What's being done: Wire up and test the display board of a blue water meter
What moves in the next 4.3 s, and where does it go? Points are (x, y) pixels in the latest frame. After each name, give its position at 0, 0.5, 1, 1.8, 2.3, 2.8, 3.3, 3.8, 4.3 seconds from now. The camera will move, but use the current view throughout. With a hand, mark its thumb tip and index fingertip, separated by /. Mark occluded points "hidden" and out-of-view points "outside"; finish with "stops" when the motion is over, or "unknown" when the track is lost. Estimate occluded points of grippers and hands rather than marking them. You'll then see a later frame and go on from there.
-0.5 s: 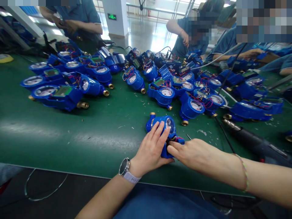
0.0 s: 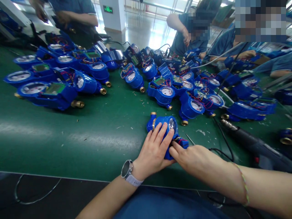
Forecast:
blue water meter: (164, 134) (168, 134) (168, 135) (169, 135) (170, 134) (170, 135) (173, 135) (170, 134) (168, 133)
display board in blue holder: (182, 143) (187, 144) (185, 145) (187, 150) (190, 151) (188, 151) (191, 147) (191, 143) (189, 145)
left hand: (176, 156)/(172, 129) (172, 155)/(175, 130) (173, 155)/(176, 130) (175, 161)/(176, 143) (181, 158)/(179, 141) (174, 155)/(179, 150) (173, 159)/(175, 149) (177, 160)/(178, 153) (179, 155)/(181, 153)
right hand: (184, 153)/(173, 151) (186, 154)/(177, 154) (183, 153)/(177, 153) (185, 157)/(182, 134) (185, 155)/(184, 140) (185, 155)/(184, 141) (190, 158)/(185, 137) (185, 151)/(185, 130) (183, 151)/(180, 132)

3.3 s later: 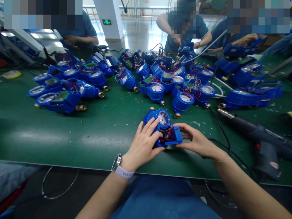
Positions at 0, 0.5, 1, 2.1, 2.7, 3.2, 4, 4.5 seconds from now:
display board in blue holder: (177, 135) (177, 131) (174, 133) (184, 137) (182, 138) (185, 136) (183, 140) (182, 139)
left hand: (162, 147)/(162, 138) (164, 147)/(165, 142) (166, 143)/(168, 142) (172, 147)/(169, 136) (173, 146)/(174, 132) (174, 148)/(171, 133) (173, 148)/(173, 134) (173, 148)/(173, 135)
right hand: (175, 144)/(171, 127) (171, 139)/(173, 121) (167, 139)/(167, 122) (182, 143)/(180, 124) (180, 144)/(180, 127) (185, 131)/(181, 124) (181, 149)/(183, 132) (181, 148)/(181, 130)

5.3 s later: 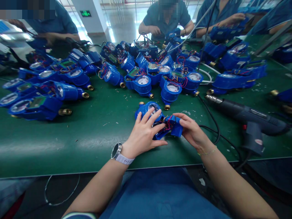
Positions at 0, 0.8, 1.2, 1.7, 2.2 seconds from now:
left hand: (165, 142)/(164, 126) (165, 141)/(158, 131) (159, 130)/(157, 131) (156, 123)/(160, 117) (153, 122)/(157, 121)
right hand: (178, 120)/(173, 115) (178, 127)/(173, 115) (179, 128)/(172, 114) (174, 136)/(170, 117) (180, 133)/(178, 118)

